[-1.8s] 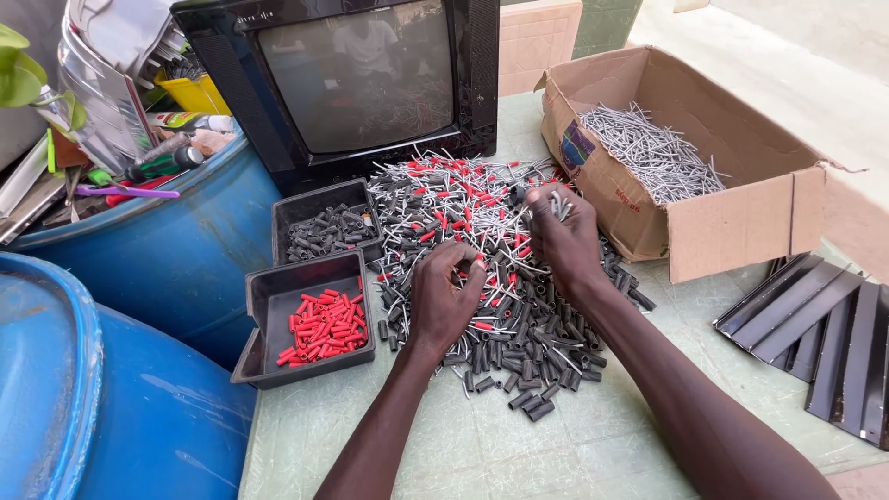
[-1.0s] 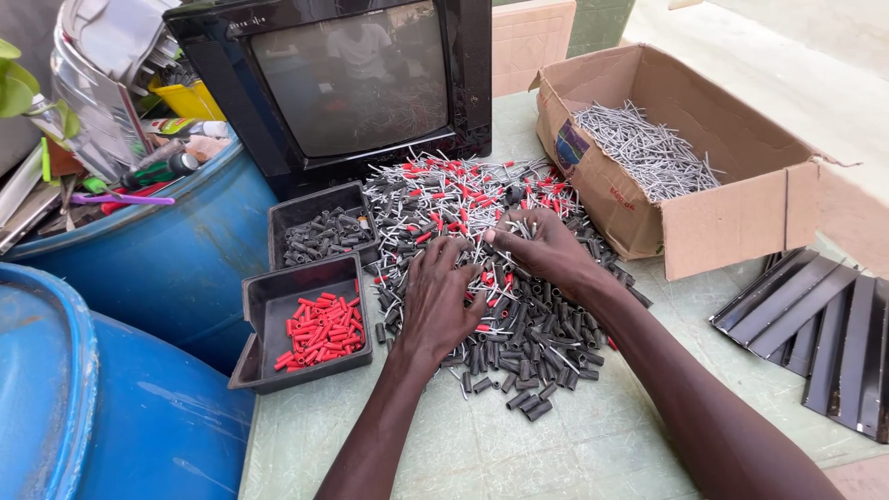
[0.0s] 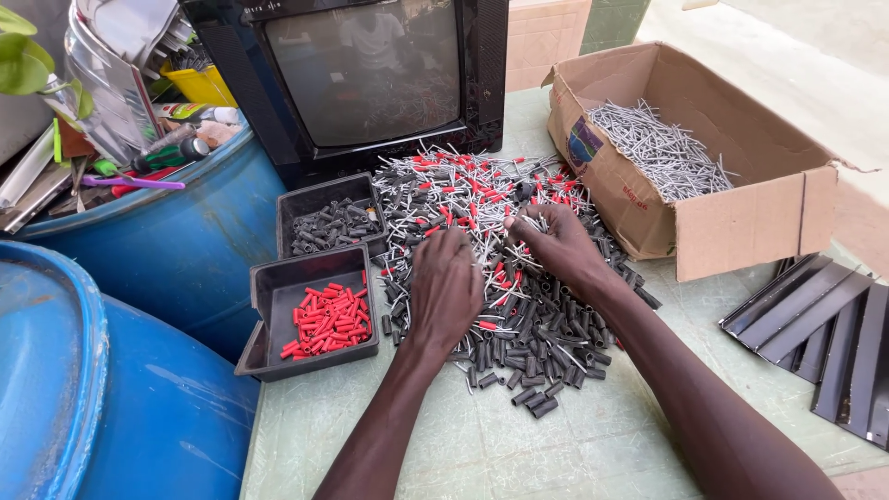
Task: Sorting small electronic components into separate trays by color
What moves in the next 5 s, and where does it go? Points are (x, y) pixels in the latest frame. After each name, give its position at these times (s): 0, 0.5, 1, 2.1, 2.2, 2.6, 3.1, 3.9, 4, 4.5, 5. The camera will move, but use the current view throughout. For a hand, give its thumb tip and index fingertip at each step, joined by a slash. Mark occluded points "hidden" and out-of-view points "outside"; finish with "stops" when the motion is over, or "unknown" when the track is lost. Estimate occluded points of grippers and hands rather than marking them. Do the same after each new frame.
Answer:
bunch of silver metal pins: (533, 222) (495, 243) (509, 240) (537, 230) (531, 230) (509, 230) (531, 237) (528, 216) (522, 221) (544, 229) (527, 222)
left hand: (470, 268)/(473, 272) (473, 247)/(475, 253) (482, 246)/(492, 257) (480, 276)/(481, 279) (473, 268)/(474, 272) (478, 246)/(482, 250) (483, 278)/(476, 271) (466, 262)/(467, 265) (459, 253)/(459, 257) (452, 248)/(464, 240) (457, 279)/(461, 255)
right hand: (503, 221)/(504, 239) (475, 238)/(478, 262) (477, 229)/(475, 241) (531, 198)/(522, 217) (526, 199)/(517, 220) (479, 223)/(484, 239) (522, 200)/(514, 219) (504, 218)/(500, 228) (497, 221)/(495, 236) (535, 194)/(535, 211) (501, 222)/(490, 227)

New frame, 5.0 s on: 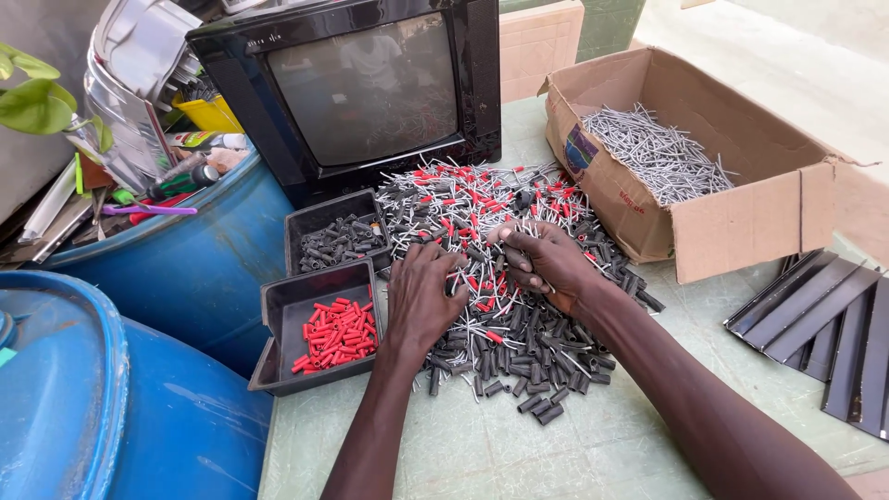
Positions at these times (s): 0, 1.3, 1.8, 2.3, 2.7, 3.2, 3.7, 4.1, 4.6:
bunch of silver metal pins: (526, 232) (492, 259) (506, 245) (513, 242) (530, 238) (489, 265) (686, 71) hidden hidden
left hand: (461, 290)/(464, 267) (460, 255)/(468, 246) (479, 255)/(476, 236) (483, 260)/(477, 239) (484, 264)/(476, 247) (462, 252)/(452, 237) (439, 245)/(446, 231) (458, 259)/(461, 240) (484, 287)/(483, 287)
right hand: (501, 233)/(491, 239) (478, 268)/(479, 273) (484, 241)/(489, 261) (487, 233)/(488, 251) (524, 220)/(521, 229) (460, 270)/(464, 280) (656, 59)/(653, 103) (597, 169)/(599, 149) (520, 263)/(528, 257)

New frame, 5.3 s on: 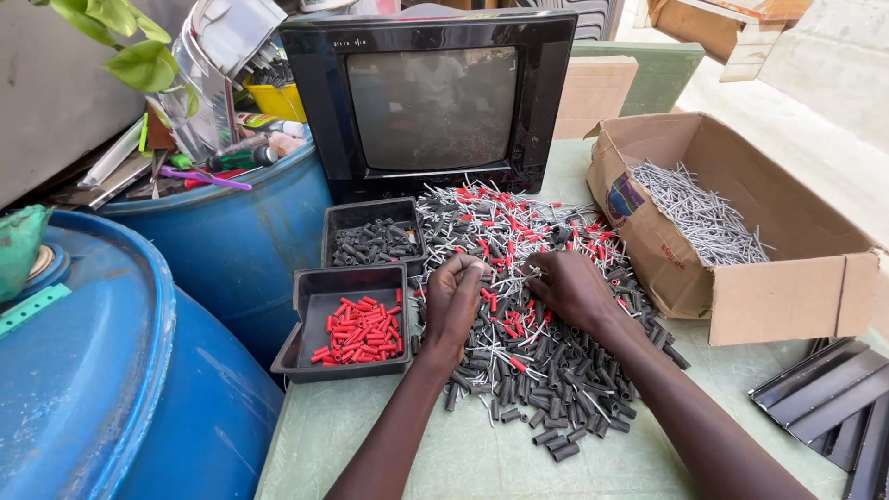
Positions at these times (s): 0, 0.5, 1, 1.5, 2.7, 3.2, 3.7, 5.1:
bunch of silver metal pins: hidden (550, 264) (543, 273) (533, 284) (566, 269) (585, 273) (585, 258) (583, 247)
left hand: (481, 269)/(492, 271) (507, 282)/(511, 269) (495, 271)/(523, 275) (539, 289)/(529, 309) (518, 284)/(518, 251) (528, 332)/(539, 316) (514, 283)/(513, 276) (509, 302)/(506, 307)
right hand: (530, 287)/(525, 275) (536, 272)/(532, 279) (539, 256)/(545, 292) (526, 264)/(519, 294) (559, 242)/(550, 260) (567, 255)/(554, 249) (546, 259)/(543, 261) (558, 242)/(557, 260)

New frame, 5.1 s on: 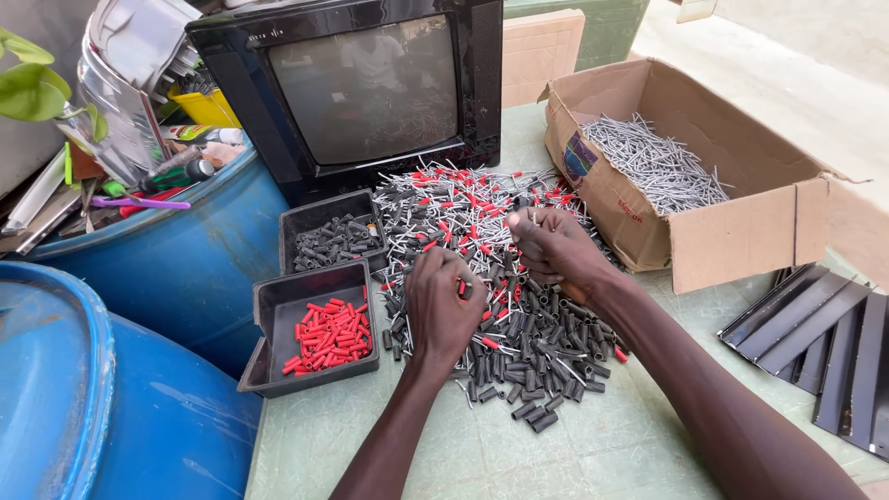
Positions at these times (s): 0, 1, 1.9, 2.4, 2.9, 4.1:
left hand: (472, 285)/(469, 291) (498, 246)/(495, 240) (462, 275)/(473, 256) (458, 267)/(466, 228) (462, 269)/(470, 241) (494, 261)/(501, 263)
right hand: (508, 219)/(510, 237) (645, 133)/(651, 149) (498, 251)/(500, 246) (498, 220)/(502, 235) (523, 187)/(522, 210) (490, 244)/(491, 253)

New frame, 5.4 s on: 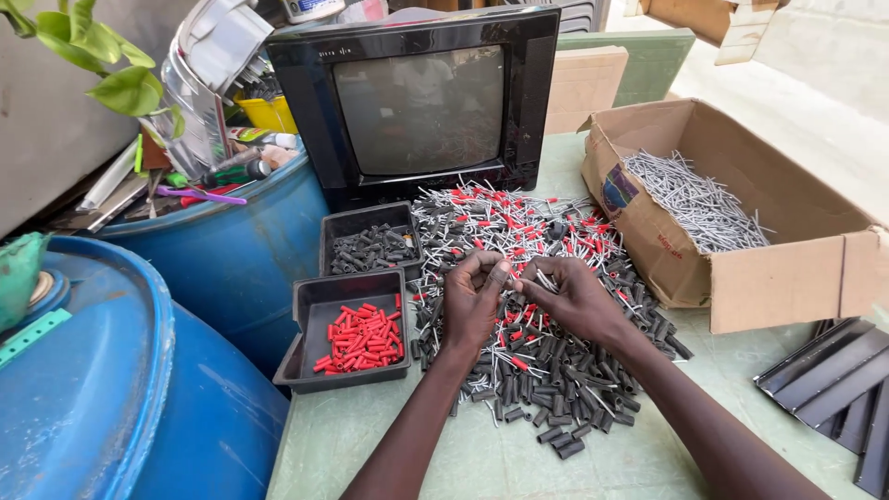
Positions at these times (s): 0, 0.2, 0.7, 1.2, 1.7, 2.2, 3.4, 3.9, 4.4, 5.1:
bunch of silver metal pins: (545, 281) (543, 284) (536, 284) (541, 280) (527, 288) (555, 266) (543, 236) (605, 161) hidden hidden
left hand: (509, 263)/(509, 263) (498, 258)/(503, 260) (506, 260)/(505, 262) (515, 263)/(516, 268) (466, 246)/(472, 251) (513, 268)/(506, 291) (518, 284)/(514, 263) (481, 260)/(490, 254) (496, 272)/(506, 265) (543, 368)/(544, 349)
right hand: (516, 287)/(515, 299) (517, 295)/(516, 314) (509, 280)/(503, 284) (512, 288)/(521, 306) (502, 300)/(511, 316) (528, 265)/(523, 269) (497, 233)/(497, 243) (578, 167)/(584, 173) (656, 267)/(650, 274) (586, 357)/(586, 341)

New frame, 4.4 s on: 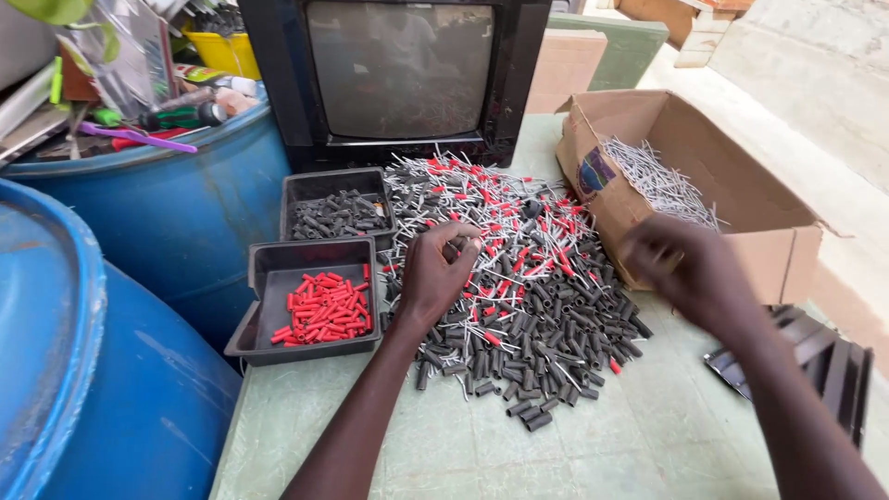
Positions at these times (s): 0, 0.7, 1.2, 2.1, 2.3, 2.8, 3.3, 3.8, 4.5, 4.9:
left hand: (476, 246)/(486, 240) (515, 344)/(517, 325) (538, 343)/(532, 325) (543, 343)/(536, 338) (529, 330)/(525, 330) (599, 405)/(599, 383) (580, 354)/(569, 323) (609, 398)/(629, 375) (569, 340)/(565, 298) (576, 347)/(596, 334)
right hand: (633, 248)/(626, 255) (556, 334)/(557, 319) (561, 336)/(568, 316) (583, 286)/(580, 280) (610, 311)/(602, 293) (618, 343)/(613, 312) (562, 277)/(552, 262) (640, 343)/(625, 307) (567, 275)/(555, 255) (589, 271)/(569, 255)

